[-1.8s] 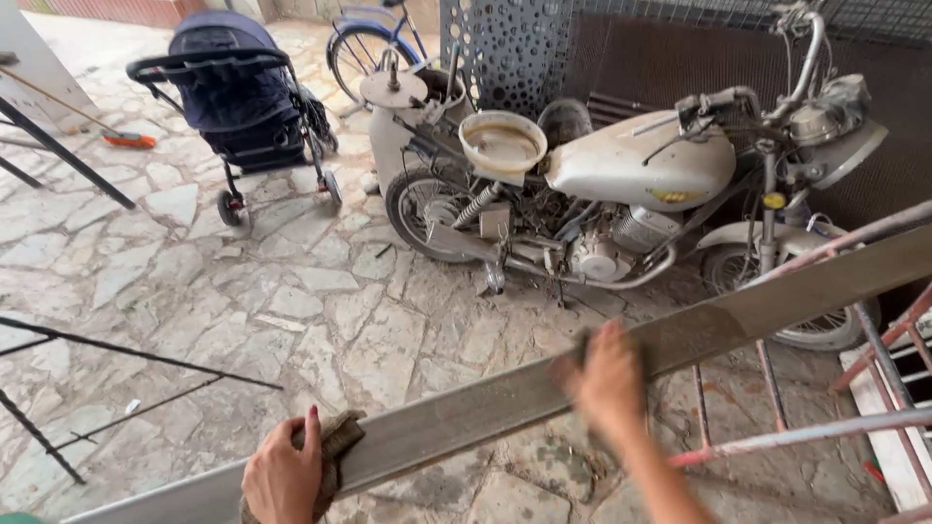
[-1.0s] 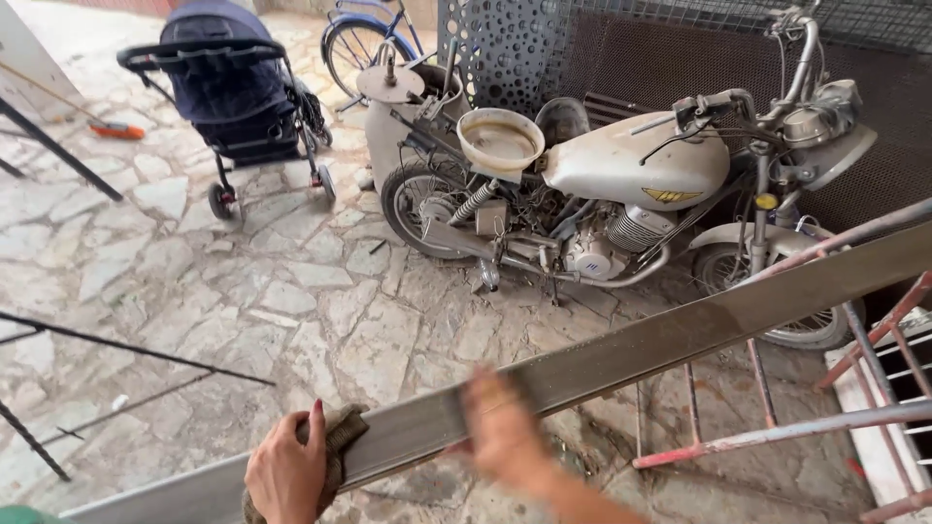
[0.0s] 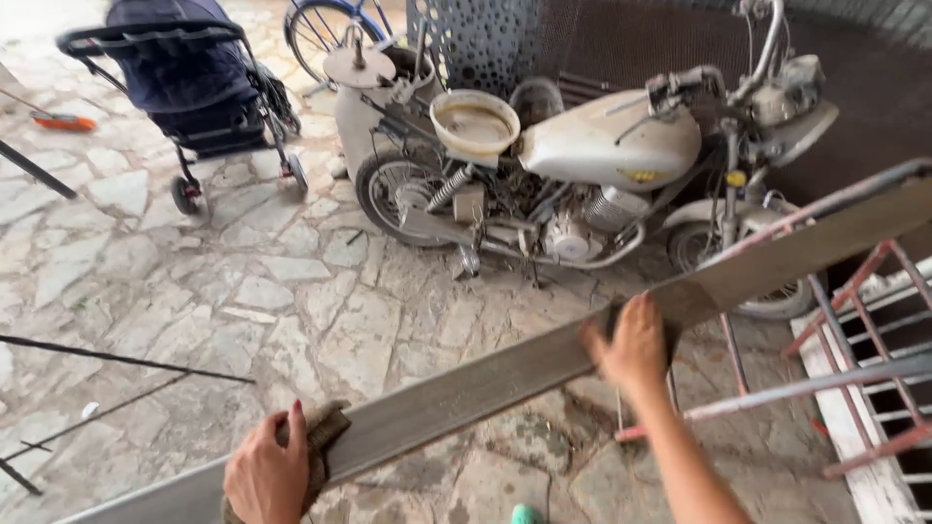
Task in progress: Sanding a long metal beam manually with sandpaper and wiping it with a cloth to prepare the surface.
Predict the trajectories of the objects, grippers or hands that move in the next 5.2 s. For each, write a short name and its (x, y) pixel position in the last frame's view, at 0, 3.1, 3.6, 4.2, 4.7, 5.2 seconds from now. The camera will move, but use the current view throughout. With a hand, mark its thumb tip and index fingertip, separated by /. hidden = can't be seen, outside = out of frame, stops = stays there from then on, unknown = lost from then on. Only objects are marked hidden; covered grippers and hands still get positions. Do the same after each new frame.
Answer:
dark sandpaper sheet: (638, 335) (610, 340) (618, 346) (511, 378) (517, 375) (523, 379)
olive-brown cloth: (310, 444) hidden (328, 423) (319, 426) stops
right hand: (581, 323)/(635, 292) (544, 355)/(590, 304) (572, 355)/(608, 299) (497, 408)/(502, 343) (509, 410)/(500, 353) (513, 405)/(504, 359)

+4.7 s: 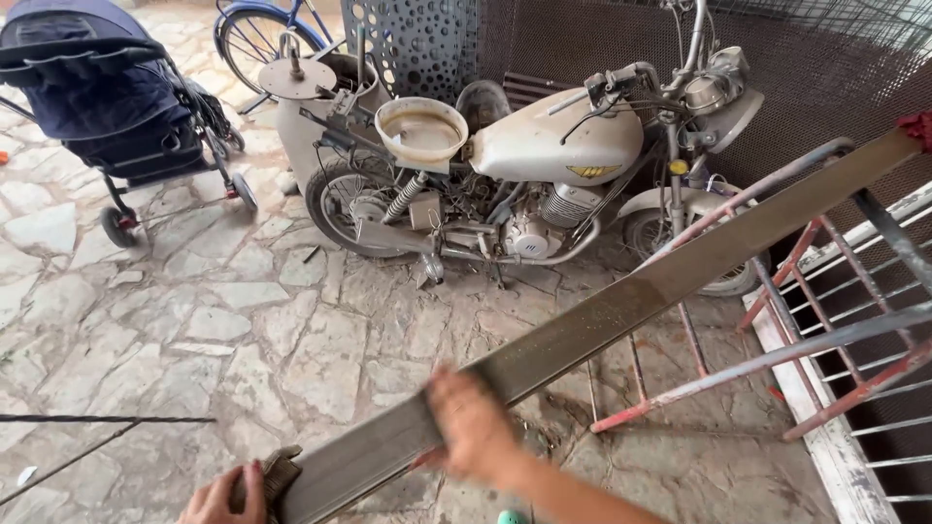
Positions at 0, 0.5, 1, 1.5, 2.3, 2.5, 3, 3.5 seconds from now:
dark sandpaper sheet: (463, 402) (470, 404) (502, 402) (476, 433) (538, 391) (538, 390) (526, 390) (508, 386)
left hand: (250, 464)/(240, 468) (280, 477)/(244, 463) (269, 471)/(238, 466) (269, 469)/(238, 465) (275, 465)/(243, 463) stops
right hand: (456, 440)/(444, 380) (461, 434)/(450, 384) (462, 447)/(485, 372) (447, 494)/(470, 402) (486, 440)/(521, 364) (498, 424)/(526, 362) (480, 447)/(512, 367) (484, 428)/(490, 369)

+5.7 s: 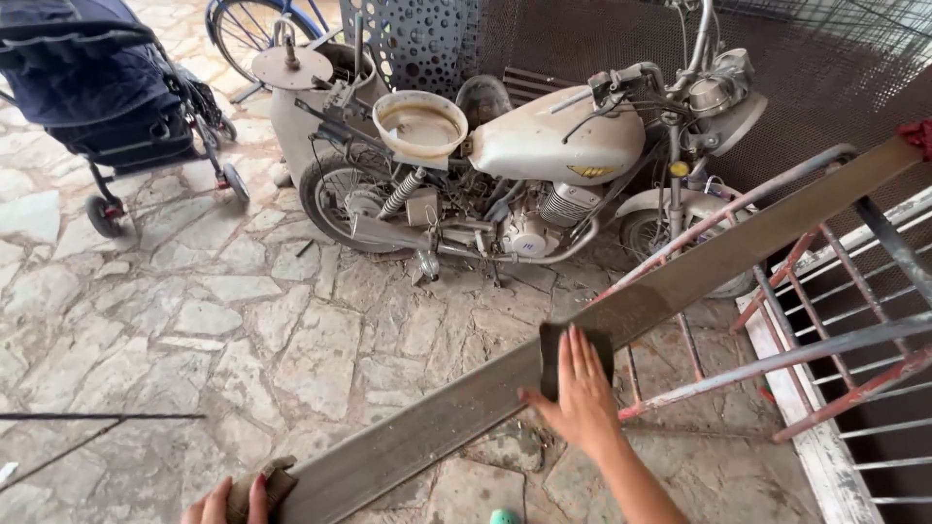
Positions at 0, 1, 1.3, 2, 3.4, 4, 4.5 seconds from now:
dark sandpaper sheet: (575, 360) (444, 454) (450, 434) (379, 481) (522, 410) (491, 388) (513, 394)
olive-brown cloth: (262, 489) outside outside outside outside outside outside
left hand: (261, 478)/(230, 479) (265, 493)/(242, 495) (276, 491)/(227, 488) (268, 500)/(243, 470) (261, 482)/(217, 484) (258, 493)/(221, 492) (265, 495)/(220, 489)
right hand: (521, 392)/(565, 331) outside/(412, 449) outside/(420, 429) outside/(343, 476) (529, 483)/(493, 401) (472, 464)/(457, 373) (484, 467)/(491, 377)

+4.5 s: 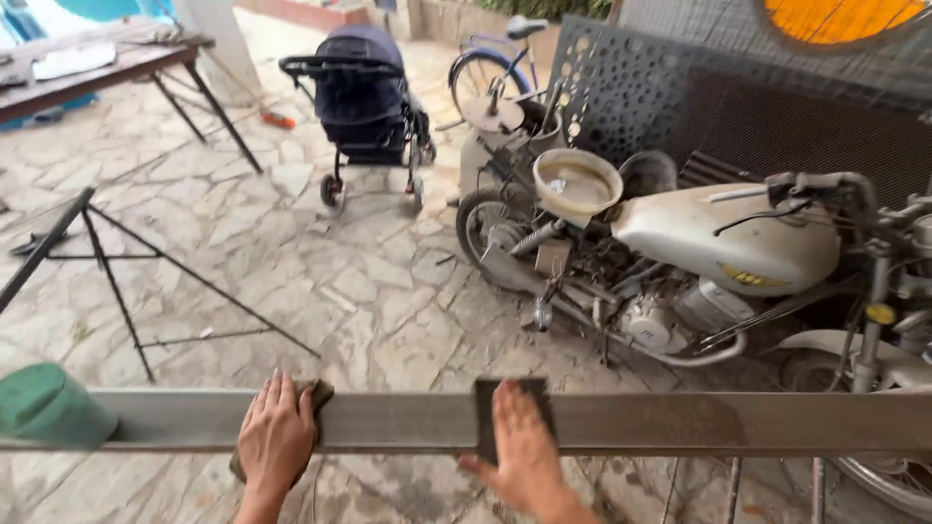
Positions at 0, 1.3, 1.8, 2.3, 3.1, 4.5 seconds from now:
dark sandpaper sheet: (514, 418) (510, 438) (505, 435) (511, 433) (571, 449) (507, 433)
olive-brown cloth: (290, 422) (278, 445) (278, 445) (278, 445) (292, 431) (295, 424)
right hand: (460, 466)/(500, 391) (461, 480)/(494, 408) (459, 477)/(490, 407) (462, 475)/(495, 407) (519, 492)/(549, 418) (462, 489)/(479, 400)

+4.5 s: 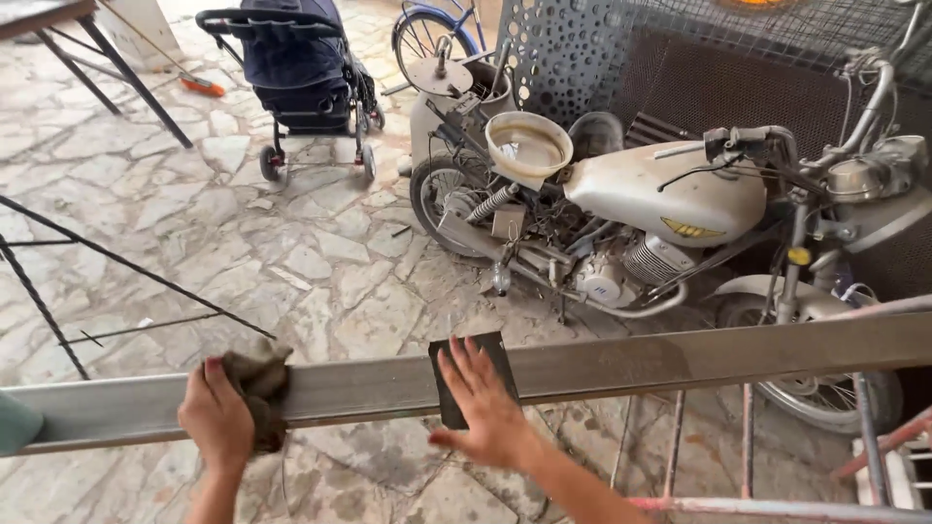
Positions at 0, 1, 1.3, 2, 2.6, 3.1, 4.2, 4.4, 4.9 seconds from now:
dark sandpaper sheet: (472, 378) (363, 384) (502, 391) (567, 379) (567, 356) (583, 382) (625, 368) (491, 361) (378, 372)
olive-brown cloth: (253, 393) (777, 380) (706, 342) (700, 326) stops
left hand: (214, 363)/(229, 368) (464, 377)/(389, 350) (574, 417)/(506, 357) (636, 411)/(550, 351) (630, 371)/(577, 330) (641, 407)/(564, 344) (687, 396)/(611, 327) (583, 373)/(509, 319) (447, 364)/(378, 333)
right hand: (431, 433)/(443, 351) (784, 362)/(789, 332) (712, 319)/(721, 317) (698, 306)/(711, 304) stops

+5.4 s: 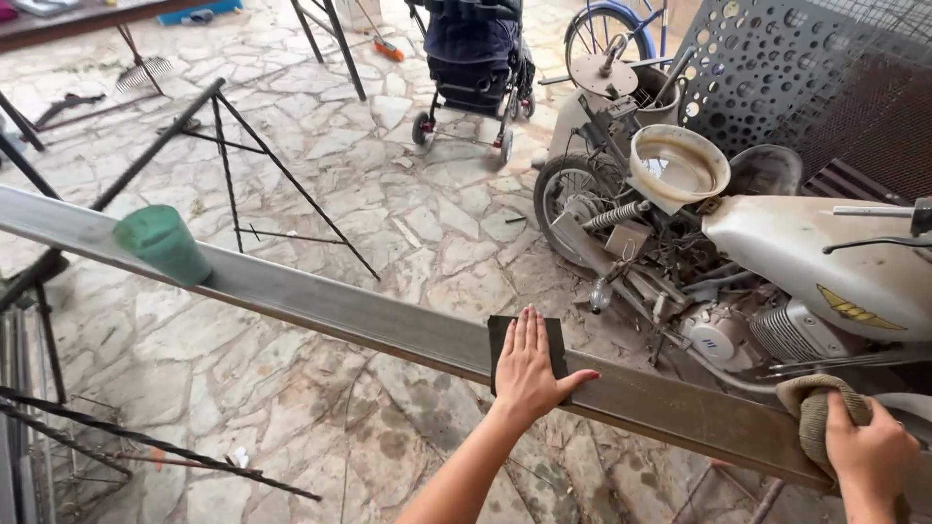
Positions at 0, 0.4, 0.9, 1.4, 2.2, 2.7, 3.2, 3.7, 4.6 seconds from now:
dark sandpaper sheet: (526, 352) (526, 354) (633, 378) (642, 390) (632, 376) (731, 429) (741, 440) (635, 392) (650, 380)
olive-brown cloth: (821, 416) (816, 413) outside outside outside stops
left hand: (597, 375)/(538, 312) (594, 367)/(538, 312) (720, 396)/(654, 337) (721, 401)/(645, 348) (719, 397)/(642, 335) (803, 469)/(736, 383) (826, 482)/(741, 386) (717, 428)/(657, 353) (743, 420)/(666, 346)
right hand: (836, 391)/(851, 400) (827, 389)/(857, 392) outside outside outside outside outside stops

